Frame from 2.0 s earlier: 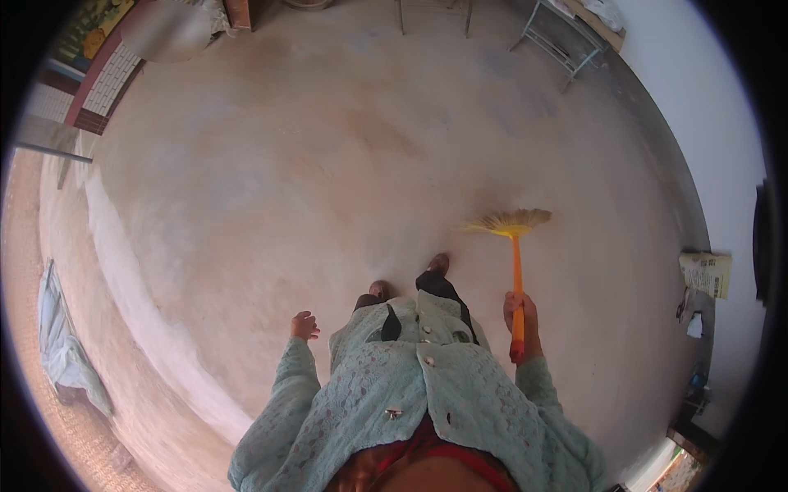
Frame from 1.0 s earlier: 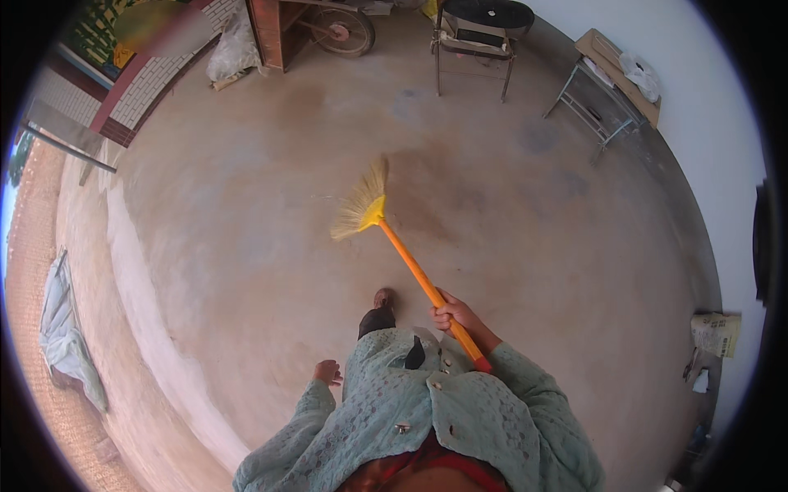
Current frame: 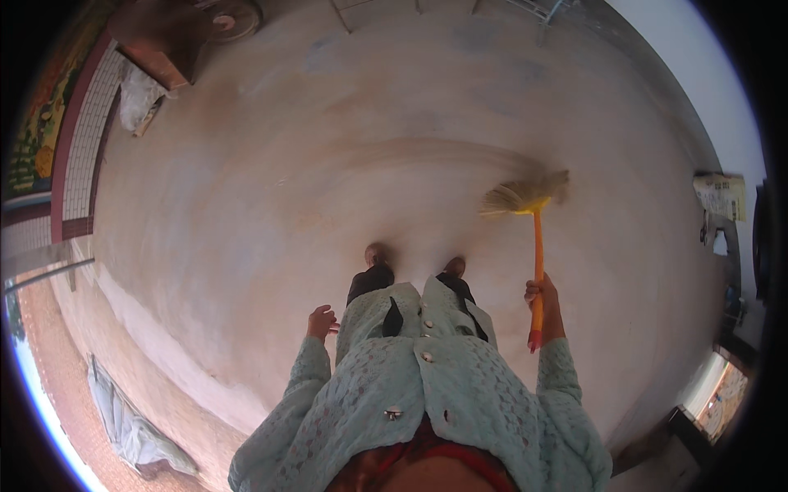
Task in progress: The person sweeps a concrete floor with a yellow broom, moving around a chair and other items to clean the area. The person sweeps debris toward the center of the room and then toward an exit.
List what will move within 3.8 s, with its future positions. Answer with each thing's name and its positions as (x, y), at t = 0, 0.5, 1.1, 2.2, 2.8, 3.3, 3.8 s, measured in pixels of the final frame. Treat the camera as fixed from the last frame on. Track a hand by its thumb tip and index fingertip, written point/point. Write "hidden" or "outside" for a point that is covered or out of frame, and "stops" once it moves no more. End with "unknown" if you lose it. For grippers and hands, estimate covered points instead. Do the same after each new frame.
yellow straw broom with orange handle: (538, 244) (435, 258) (531, 234) (480, 182) (421, 153) (391, 130) (446, 158)
left hand: (332, 312)/(330, 306) (320, 304)/(319, 298) (319, 317)/(318, 311) (326, 332)/(325, 328) (335, 349)/(332, 344) (340, 369)/(338, 366) (346, 345)/(343, 341)
right hand: (534, 282)/(538, 269) (456, 315)/(462, 289) (524, 282)/(528, 267) (491, 224)/(499, 220) (457, 228)/(452, 198) (409, 151)/(408, 154) (470, 223)/(466, 203)

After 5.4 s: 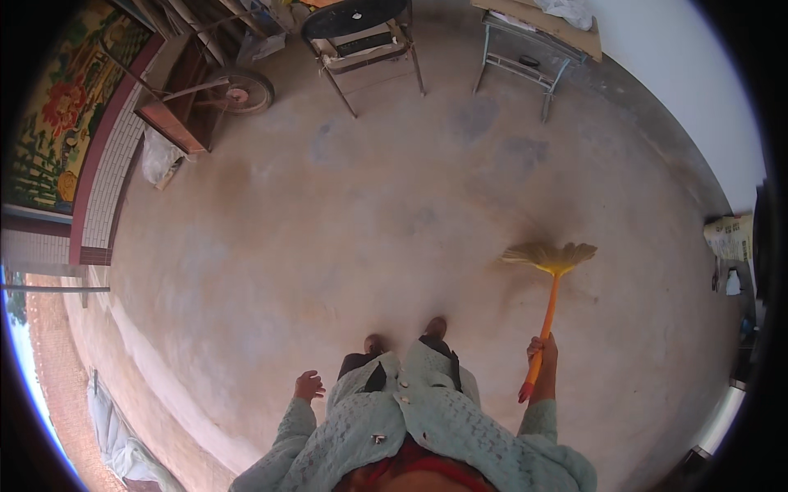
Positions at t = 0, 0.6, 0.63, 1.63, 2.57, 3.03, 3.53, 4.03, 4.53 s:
yellow straw broom with orange handle: (550, 307) (408, 195) (405, 195) (426, 133) (568, 213) (534, 197) (596, 173) (514, 108) (508, 81)
left hand: (319, 379)/(317, 373) (324, 318)/(324, 315) (325, 310)/(326, 306) (321, 299)/(320, 297) (352, 231)/(351, 229) (351, 216)/(348, 214) (377, 209)/(376, 211) (410, 148)/(408, 150) (395, 127)/(390, 127)
right hand: (538, 338)/(544, 330) (436, 242)/(434, 227) (430, 237)/(430, 225) (443, 173)/(441, 162) (558, 249)/(565, 244) (542, 235)/(544, 230) (594, 200)/(596, 197) (533, 143)/(529, 140) (549, 126)/(540, 116)

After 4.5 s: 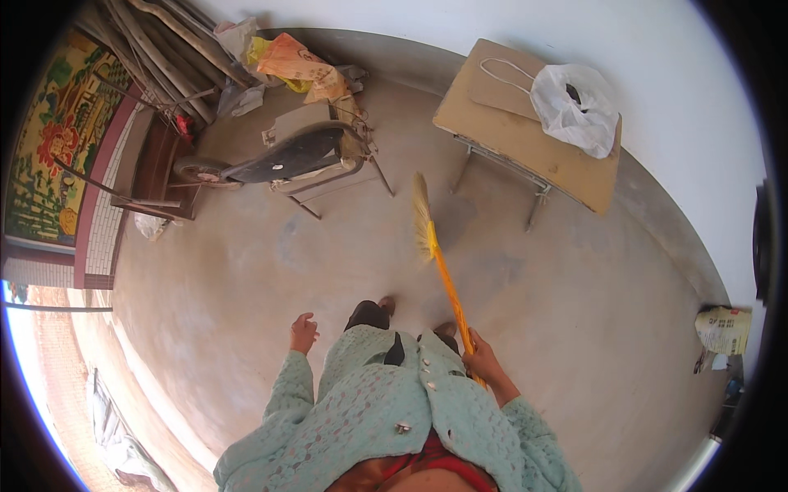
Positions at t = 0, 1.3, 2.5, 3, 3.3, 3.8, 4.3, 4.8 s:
yellow straw broom with orange handle: (446, 277) (414, 123) (409, 122) (428, 138) (422, 165) (436, 214) (516, 303) (509, 276)
left hand: (314, 324)/(313, 316) (300, 139)/(296, 139) (296, 143)/(293, 143) (295, 142)/(292, 141) (298, 142)/(296, 139) (290, 141)/(289, 138) (290, 137)/(283, 136) (313, 188)/(302, 170)
right hand: (465, 359)/(470, 329) (414, 153)/(420, 144) (413, 140)/(419, 137) (417, 157)/(425, 155) (414, 189)/(413, 190) (436, 245)/(434, 246) (508, 329)/(505, 326) (490, 318)/(500, 304)

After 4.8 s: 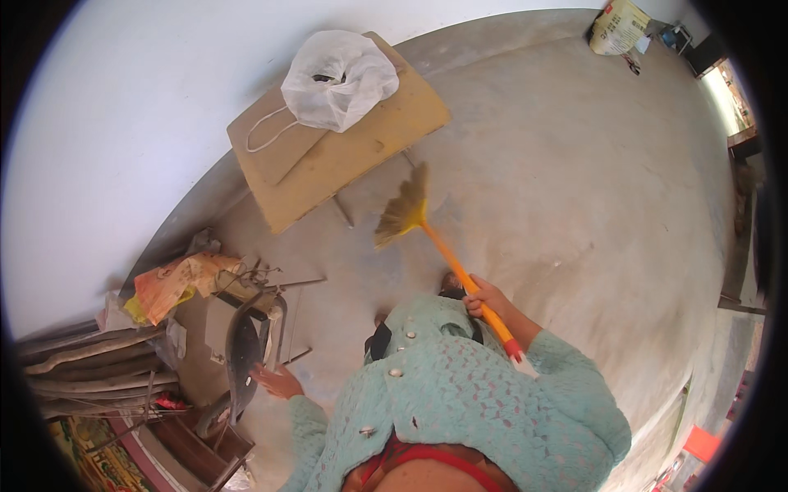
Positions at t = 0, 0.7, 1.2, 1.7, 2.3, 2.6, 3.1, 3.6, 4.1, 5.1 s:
yellow straw broom with orange handle: (446, 252) (435, 230) (414, 183) (474, 247) (482, 186) (487, 197) (534, 237) (564, 200) (526, 182) (581, 125)
left hand: (278, 366)/(258, 365) (340, 379)/(334, 377) (349, 385)/(345, 381) (345, 362)/(342, 360) (356, 363)/(353, 358) (354, 371)/(353, 364) (370, 317)/(371, 312) (425, 217)/(425, 208) (445, 171)/(443, 162) (512, 117)/(509, 117)
right hand: (470, 294)/(466, 272) (458, 267)/(452, 257) (444, 200)/(438, 199) (499, 274)/(496, 272) (490, 221)/(490, 212) (497, 231)/(497, 225) (549, 297)/(546, 279) (559, 253)/(567, 239) (537, 222)/(535, 213) (590, 150)/(584, 148)

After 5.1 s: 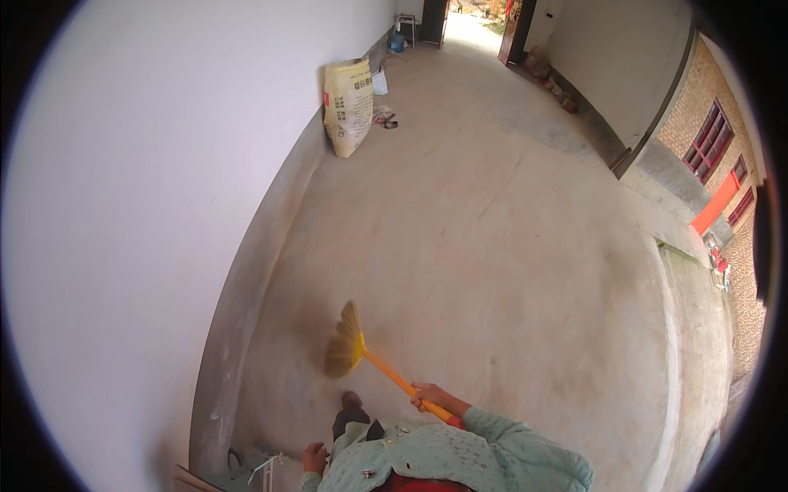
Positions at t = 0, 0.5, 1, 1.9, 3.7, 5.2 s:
yellow straw broom with orange handle: (385, 369) (396, 325) (427, 305) (495, 440) (487, 411) (499, 452)
left hand: (324, 449)/(323, 444) (313, 428)/(311, 427) (317, 392)/(315, 391) (325, 326)/(324, 330) (310, 343)/(307, 346) (321, 325)/(320, 325)
right hand: (414, 397)/(408, 385) (418, 378)/(421, 358) (438, 347)/(439, 333) (463, 432)/(468, 430) (475, 413)/(478, 413) (481, 455)/(480, 456)

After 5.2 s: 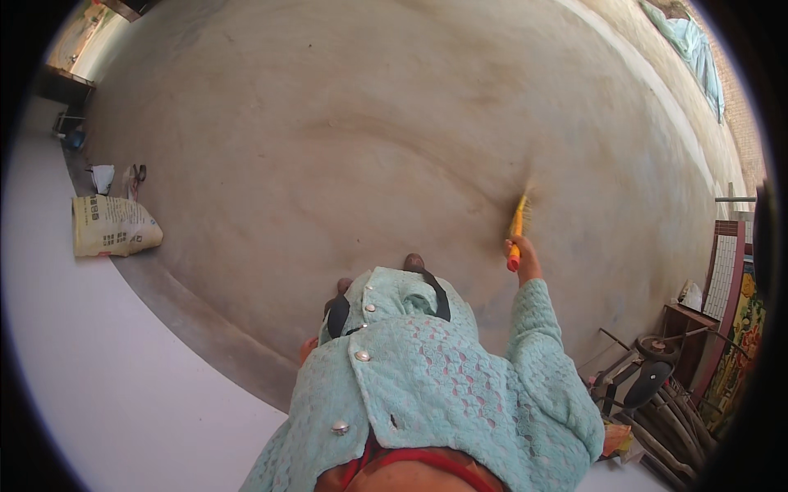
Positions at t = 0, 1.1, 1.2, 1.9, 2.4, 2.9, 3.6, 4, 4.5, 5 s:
yellow straw broom with orange handle: (518, 219) (553, 216) (551, 213) (405, 132) (549, 142) (464, 132) (466, 75) (420, 101) (365, 39) (499, 56)
right hand: (511, 238)/(511, 239) (534, 245)/(539, 238) (533, 242)/(539, 236) (431, 179)/(427, 161) (548, 204)/(555, 185) (479, 168)/(480, 162) (492, 112)/(485, 101) (447, 120)/(446, 120) (417, 45)/(413, 47) (500, 74)/(500, 73)

